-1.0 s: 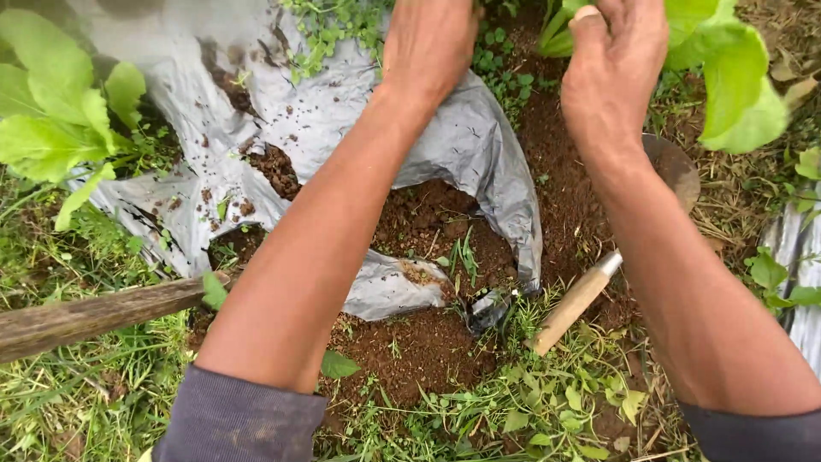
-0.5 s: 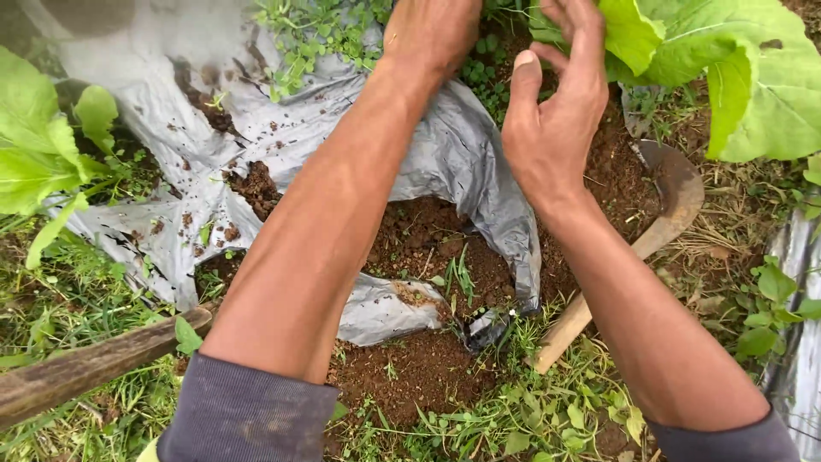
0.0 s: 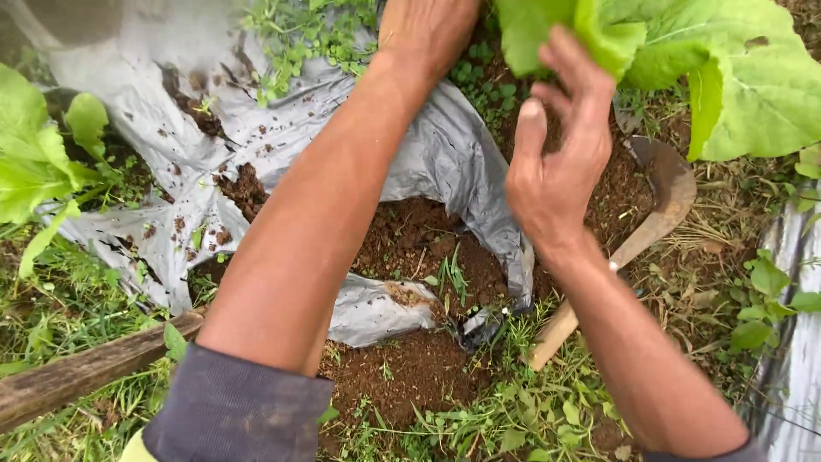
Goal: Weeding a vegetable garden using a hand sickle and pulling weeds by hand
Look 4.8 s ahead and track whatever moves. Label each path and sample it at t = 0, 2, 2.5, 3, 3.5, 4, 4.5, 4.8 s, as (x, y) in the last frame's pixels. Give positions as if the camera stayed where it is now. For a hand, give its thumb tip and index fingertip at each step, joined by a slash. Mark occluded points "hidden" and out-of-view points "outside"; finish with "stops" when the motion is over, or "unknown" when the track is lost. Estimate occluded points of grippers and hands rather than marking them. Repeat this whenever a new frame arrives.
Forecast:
left hand: (408, 100)/(392, 75) (395, 28)/outside (438, 95)/(457, 44) (535, 114)/(542, 84) (564, 131)/(565, 124) (556, 71)/(564, 60) (528, 158)/(537, 163) (472, 125)/(463, 90)
right hand: (535, 109)/(556, 54) (553, 224)/(572, 203) (559, 227)/(576, 206) (555, 228)/(573, 207) (560, 226)/(574, 204) (558, 229)/(577, 205) stops

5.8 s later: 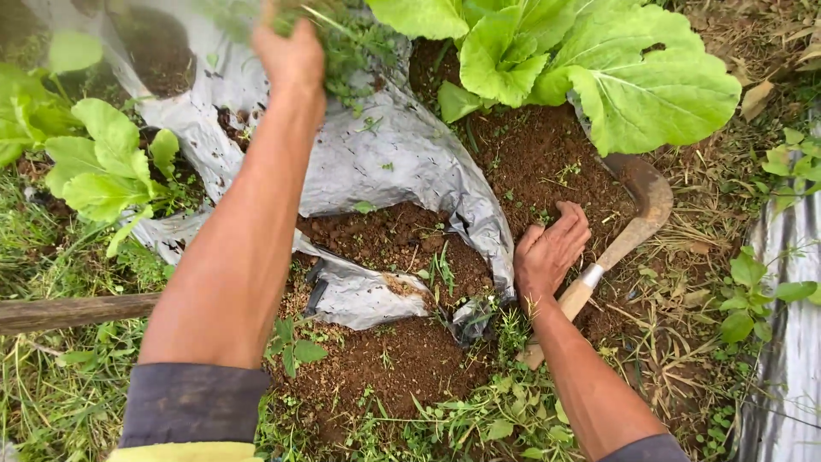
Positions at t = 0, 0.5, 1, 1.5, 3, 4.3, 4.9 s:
bunch of thin small-leaved weeds: (321, 36) (304, 52) (275, 38) (299, 19) (267, 47) hidden (443, 46)
left hand: (309, 31)/outside (335, 64)/(367, 3) (257, 34)/(235, 35) (316, 25)/(298, 28) (280, 64)/(272, 52) (456, 140)/(444, 121) (431, 93)/(451, 64)
right hand: (538, 230)/(557, 208) (539, 231)/(558, 208) (538, 230)/(556, 209) (537, 232)/(555, 209) (538, 233)/(558, 209) (540, 230)/(559, 208) (541, 178)/(546, 161)

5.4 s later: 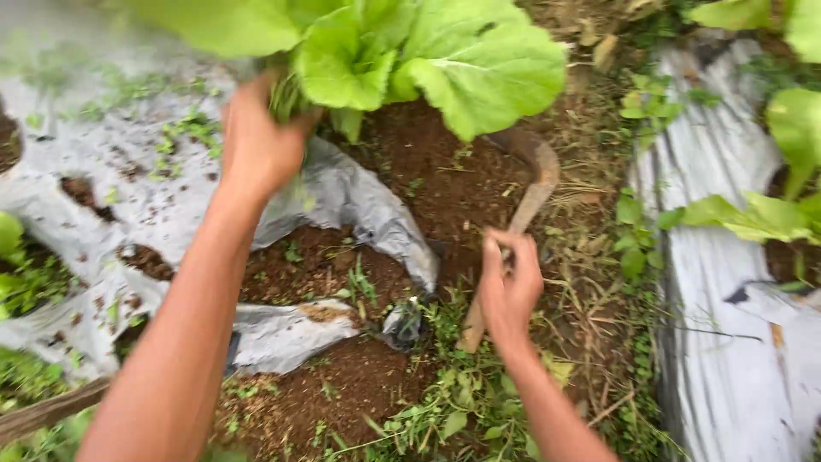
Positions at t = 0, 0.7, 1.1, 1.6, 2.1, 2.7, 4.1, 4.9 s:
curved sickle with wooden handle: (520, 222) (520, 222) (520, 222) (520, 222) (567, 236) (534, 221) (532, 304) (523, 249)
bunch of thin small-leaved weeds: (287, 92) (481, 374) (475, 403) stops
broad-leaved weed sprig: (638, 234) (627, 217) (593, 264) (534, 294) (547, 294) (532, 284) (540, 373) (525, 313)
left hand: (318, 118)/(312, 82) (446, 395)/(447, 347) (442, 400)/(446, 350) (441, 425)/(450, 386) (448, 459)/(450, 425) outside/(444, 416) outside/(450, 425) outside/(444, 413)
right hand: (486, 244)/(487, 232) (601, 231)/(659, 205) (582, 273)/(577, 261) (508, 297)/(526, 277) (513, 290)/(533, 274) (503, 296)/(524, 269) (522, 365)/(527, 342) (495, 320)/(499, 303)

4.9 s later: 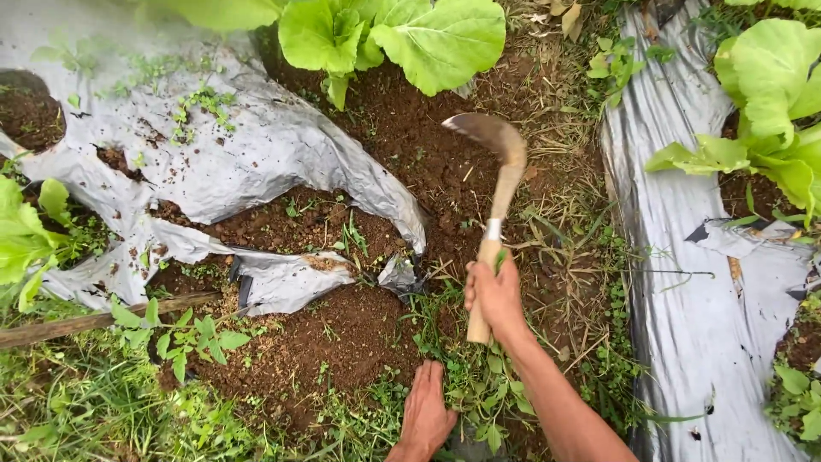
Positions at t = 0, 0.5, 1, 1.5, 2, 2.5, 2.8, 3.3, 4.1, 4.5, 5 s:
curved sickle with wooden handle: (500, 205) (533, 201) (530, 205) (530, 204) (525, 209) (527, 204) (544, 214) (542, 239) (573, 198) (570, 211) (569, 250)
broad-leaved weed sprig: (500, 259) (524, 255) (524, 260) (526, 258) (517, 264) (525, 243) hidden hidden hidden hidden hidden
left hand: (449, 413)/(437, 364) (358, 152)/(354, 140) (370, 102)/(378, 105) (415, 124)/(426, 131) (449, 161)/(455, 170) (461, 259)/(462, 254) (443, 355)/(445, 355) (437, 372)/(436, 371) (436, 372)/(439, 365) (434, 374)/(438, 364) (463, 302)/(459, 275)
right hand: (473, 267)/(479, 255) (512, 253)/(520, 250) (516, 255)/(522, 250) (519, 255)/(524, 250) (509, 254)/(521, 253) (502, 247)/(517, 245) (520, 275)/(534, 254) (529, 289)/(538, 276) (530, 251)/(543, 242) (532, 268)/(542, 255) (535, 302)/(544, 299)

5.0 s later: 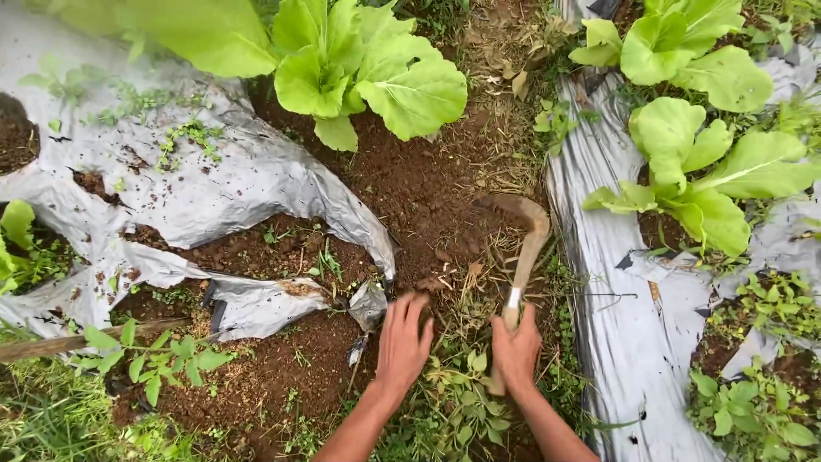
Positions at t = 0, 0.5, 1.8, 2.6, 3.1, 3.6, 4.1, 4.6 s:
curved sickle with wooden handle: (522, 273) (521, 281) (498, 363) (497, 302) (502, 295) (514, 287) (503, 290) (597, 264)
left hand: (429, 321)/(425, 297) (438, 285)/(444, 274) (422, 452)/(401, 388) (432, 425)/(414, 389) (420, 430)/(417, 384) (508, 322)/(487, 317) (472, 268)/(476, 269) (456, 258)/(454, 263)
right hand: (494, 321)/(502, 318) (496, 318)/(505, 314) (491, 407)/(502, 391) (483, 344)/(498, 328) (498, 341)/(510, 322) (530, 327)/(533, 309) (500, 340)/(515, 331) (585, 308)/(596, 296)

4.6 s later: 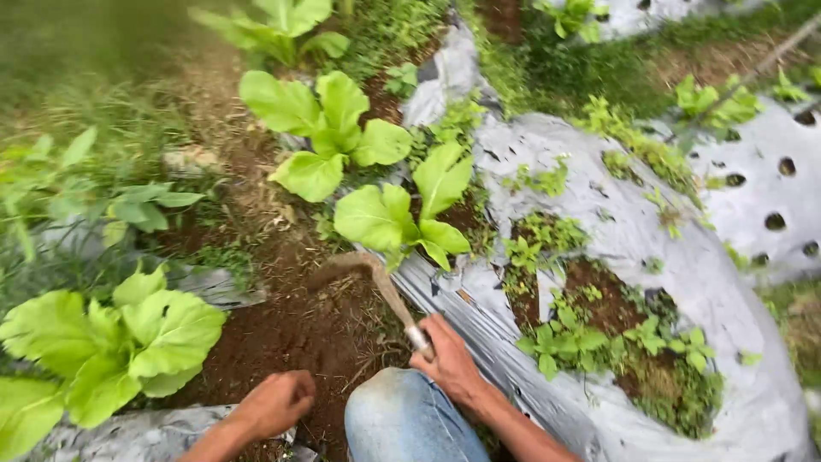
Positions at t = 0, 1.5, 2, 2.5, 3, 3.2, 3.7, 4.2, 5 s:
curved sickle with wooden handle: (402, 312) (630, 374) (655, 397) (684, 416) (698, 423) (700, 425) (693, 412) (693, 416) (679, 416)
handful of leafy green weeds: (545, 239) (545, 239) (545, 239) (534, 218) (555, 222) (566, 242) (550, 228) (543, 176) (512, 181)
left hand: (307, 390)/(312, 391) (470, 232)/(464, 213) (498, 251)/(525, 235) (527, 232)/(532, 215) (554, 239)/(554, 212) (558, 238)/(570, 231) (533, 231)/(553, 211) (530, 198)/(536, 171) (517, 192)/(505, 165)
right hand: (414, 350)/(417, 334) (589, 413)/(598, 423) (612, 433)/(613, 442) (636, 450)/(632, 453) outside/(640, 450) outside/(642, 447) (649, 451)/(637, 437) (651, 459)/(634, 442) (641, 458)/(627, 442)

